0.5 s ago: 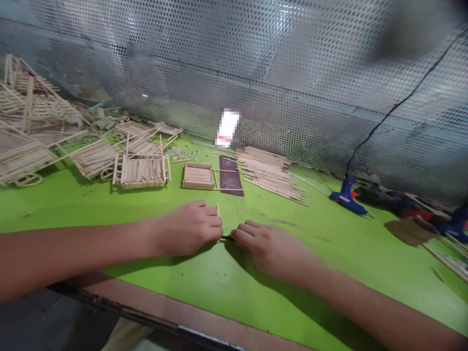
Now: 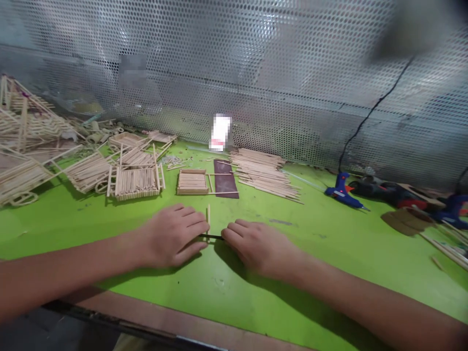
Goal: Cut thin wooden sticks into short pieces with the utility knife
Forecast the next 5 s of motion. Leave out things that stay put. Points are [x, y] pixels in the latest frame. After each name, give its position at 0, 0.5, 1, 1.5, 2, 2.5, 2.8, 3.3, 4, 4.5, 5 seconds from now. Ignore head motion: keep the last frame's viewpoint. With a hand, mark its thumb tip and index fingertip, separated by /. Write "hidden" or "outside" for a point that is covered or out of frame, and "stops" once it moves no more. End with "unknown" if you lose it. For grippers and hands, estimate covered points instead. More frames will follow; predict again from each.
red and black utility knife: [219, 238] [228, 246] [229, 246] [232, 245] [220, 243] [219, 242] [217, 241] [224, 243] [213, 241] [244, 214] [249, 202]
thin wooden stick: [208, 223] [219, 230] [221, 230] [221, 230] [214, 228] [215, 228] [215, 227] [214, 226] [207, 226] [224, 215] [219, 219]
left hand: [208, 242]/[208, 232] [211, 251]/[227, 240] [222, 242]/[216, 244] [224, 242]/[214, 248] [209, 240]/[200, 245] [213, 253]/[221, 236] [219, 250]/[218, 238] [218, 248]/[219, 236] [199, 232]/[198, 235] [231, 219]/[219, 227] [217, 219]/[210, 226]
right hand: [237, 245]/[229, 246] [246, 251]/[241, 257] [251, 251]/[243, 257] [253, 252]/[246, 258] [235, 250]/[230, 253] [233, 248]/[227, 246] [230, 247]/[226, 246] [239, 248]/[236, 250] [226, 246]/[220, 247] [247, 214]/[241, 220] [251, 200]/[249, 200]

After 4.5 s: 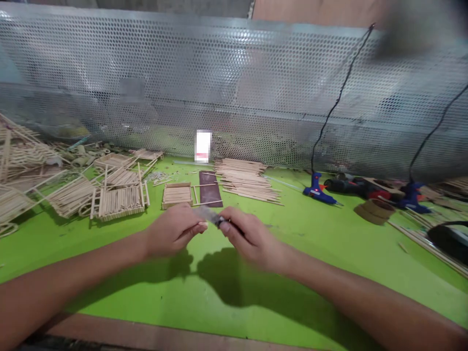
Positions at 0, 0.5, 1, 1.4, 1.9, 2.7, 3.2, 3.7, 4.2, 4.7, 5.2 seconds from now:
red and black utility knife: [218, 220] [230, 209] [250, 215] stops
thin wooden stick: [202, 224] [201, 229] [210, 233] [206, 229] [208, 235] [211, 234] [210, 232] [210, 232] [211, 233] [212, 234] [212, 239]
left hand: [206, 227]/[200, 236] [198, 229]/[193, 237] [211, 238]/[212, 246] [207, 231]/[211, 228] [202, 238]/[204, 237] [205, 238]/[213, 240] [205, 236]/[212, 235] [202, 238]/[212, 236] [205, 238]/[211, 232] [208, 242]/[210, 234] [207, 239]/[208, 241]
right hand: [220, 221]/[217, 227] [232, 207]/[231, 207] [207, 251]/[204, 232] [211, 231]/[206, 233] [215, 235]/[220, 240] [227, 237]/[224, 241] [219, 233]/[222, 236] [220, 235]/[219, 239] [216, 235]/[222, 238] [215, 236]/[223, 240] [214, 239]/[222, 243]

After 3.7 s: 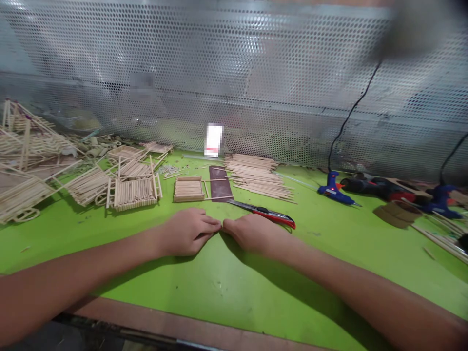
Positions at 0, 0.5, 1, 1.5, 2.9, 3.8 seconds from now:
thin wooden stick: [222, 228] [222, 230] [223, 231] [224, 235] [231, 234] [229, 231]
left hand: [215, 234]/[224, 233] [217, 234]/[223, 229] [220, 238]/[222, 231] [219, 235]/[219, 237] [215, 231]/[213, 231] [146, 174]/[136, 175]

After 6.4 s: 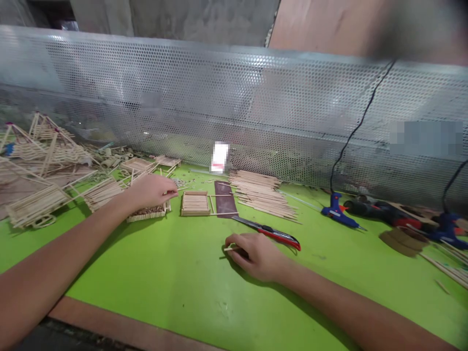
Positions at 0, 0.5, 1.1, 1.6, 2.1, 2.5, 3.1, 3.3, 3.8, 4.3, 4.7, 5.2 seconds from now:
red and black utility knife: [268, 231] [268, 231] [268, 231] [268, 231] [268, 231] [268, 231] [268, 231] [268, 231] [268, 231] [247, 222] stops
thin wooden stick: [233, 248] [230, 247] [227, 247] [227, 248] [227, 248] [228, 248] [225, 257] stops
left hand: [177, 193]/[173, 198] [182, 189]/[179, 194] [189, 201]/[178, 207] [188, 200]/[184, 204] [187, 202]/[181, 207] [186, 204]/[185, 208] stops
right hand: [230, 250]/[227, 250] [229, 248]/[227, 250] [230, 254]/[221, 254] [231, 255]/[220, 254] [231, 255]/[221, 253] [231, 254]/[220, 253] [230, 255]/[222, 255] [230, 256]/[222, 256] [231, 258]/[219, 258] [243, 225]/[243, 219] [246, 225]/[249, 225] [246, 224]/[249, 226]

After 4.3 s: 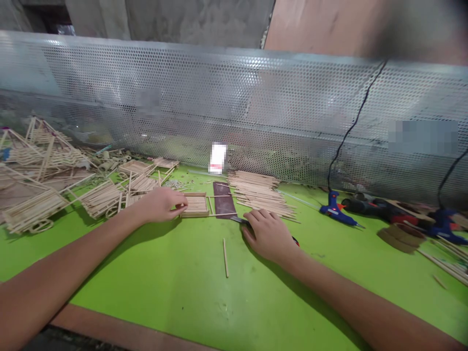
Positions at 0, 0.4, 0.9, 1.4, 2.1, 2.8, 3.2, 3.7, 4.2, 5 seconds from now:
red and black utility knife: [246, 222] [246, 224] [246, 225] [243, 226] [239, 228] [242, 230] [246, 230] [251, 232] [252, 238] [236, 244]
left hand: [184, 207]/[184, 211] [185, 207]/[185, 212] [184, 207]/[184, 212] [185, 207]/[183, 213] [185, 207]/[182, 213] [185, 207]/[183, 212] [184, 207]/[184, 212] [184, 207]/[183, 213] [184, 207]/[183, 213] [198, 220]/[197, 224]
right hand: [242, 226]/[242, 219] [245, 225]/[247, 226] [245, 225]/[248, 226] [244, 225]/[245, 228] [241, 227]/[243, 232] [244, 229]/[246, 235] [250, 229]/[252, 236] [258, 232]/[258, 238] [262, 235]/[258, 239] [248, 244]/[242, 249]

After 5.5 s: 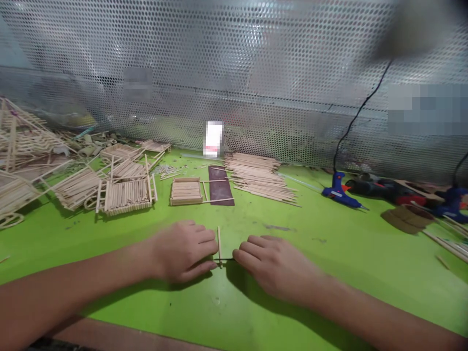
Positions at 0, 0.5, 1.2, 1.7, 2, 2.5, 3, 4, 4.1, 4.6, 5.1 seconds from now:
red and black utility knife: [230, 259] [229, 261] [231, 260] [219, 259] [219, 259] [220, 258] [223, 259] [206, 256] [207, 254] [232, 212] [239, 210]
thin wooden stick: [219, 247] [219, 247] [221, 247] [213, 246] [213, 246] [212, 243] [212, 246] [203, 244] [202, 240] [217, 220] [216, 224]
left hand: [217, 265]/[209, 258] [218, 263]/[210, 265] [217, 264]/[210, 269] [203, 262]/[197, 270] [213, 271]/[213, 254] [216, 266]/[222, 253] [215, 258]/[210, 258] [194, 251]/[191, 252] [192, 244]/[202, 239] [224, 225]/[216, 232] [223, 225]/[225, 226]
right hand: [249, 260]/[241, 264] [248, 262]/[240, 269] [244, 260]/[238, 266] [234, 261]/[230, 269] [230, 263]/[228, 268] [230, 263]/[229, 265] [236, 261]/[232, 266] [215, 258]/[212, 260] [216, 254]/[212, 256] [233, 214]/[230, 218] [241, 207]/[241, 208]

